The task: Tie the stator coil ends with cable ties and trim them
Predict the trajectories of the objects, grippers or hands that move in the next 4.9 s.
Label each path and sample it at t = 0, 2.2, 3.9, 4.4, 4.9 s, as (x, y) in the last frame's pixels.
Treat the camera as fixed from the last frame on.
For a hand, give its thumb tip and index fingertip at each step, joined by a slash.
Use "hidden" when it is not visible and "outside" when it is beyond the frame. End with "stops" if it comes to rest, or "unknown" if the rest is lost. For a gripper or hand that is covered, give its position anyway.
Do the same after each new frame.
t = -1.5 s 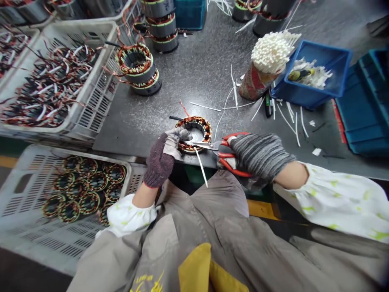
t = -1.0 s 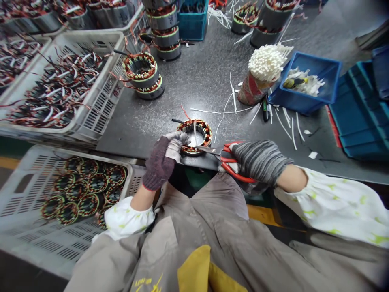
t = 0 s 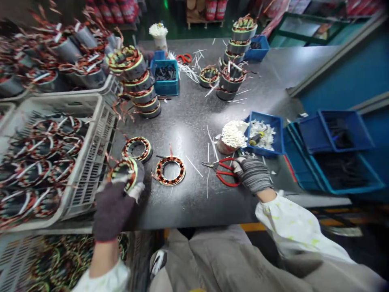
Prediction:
copper-wound stator with yellow rim: (126, 175) (143, 185) stops
black and green marker: hidden (182, 170) (147, 154) (157, 191) (174, 197)
left hand: (140, 182)/(134, 176) (112, 197)/(104, 198) (100, 202)/(102, 196) (143, 203)/(143, 188) unknown
right hand: (233, 163)/(235, 165) (176, 163)/(175, 165) (134, 152)/(137, 151) (144, 164)/(152, 172) (181, 189)/(177, 188)

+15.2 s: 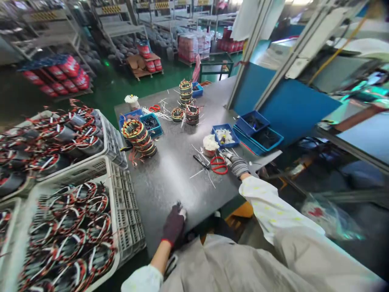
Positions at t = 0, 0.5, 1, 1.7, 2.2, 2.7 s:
stator with white sleeved leads: (192, 112) (197, 104) (192, 116) (200, 148) (209, 179) (217, 177)
stator with white sleeved leads: (192, 121) (199, 112) (195, 123) (206, 151) (216, 179) (221, 178)
left hand: (182, 211)/(182, 203) (195, 118)/(194, 113) (194, 126)/(191, 127) unknown

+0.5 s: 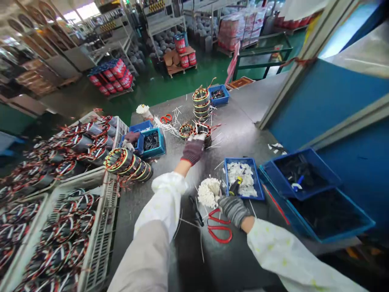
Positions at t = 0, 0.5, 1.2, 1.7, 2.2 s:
stator with white sleeved leads: (202, 132) (195, 146) (193, 201) (191, 259) (194, 281)
stator with white sleeved leads: (205, 142) (201, 153) (202, 204) (204, 258) (205, 277)
left hand: (201, 148)/(203, 138) (200, 155)/(197, 153) unknown

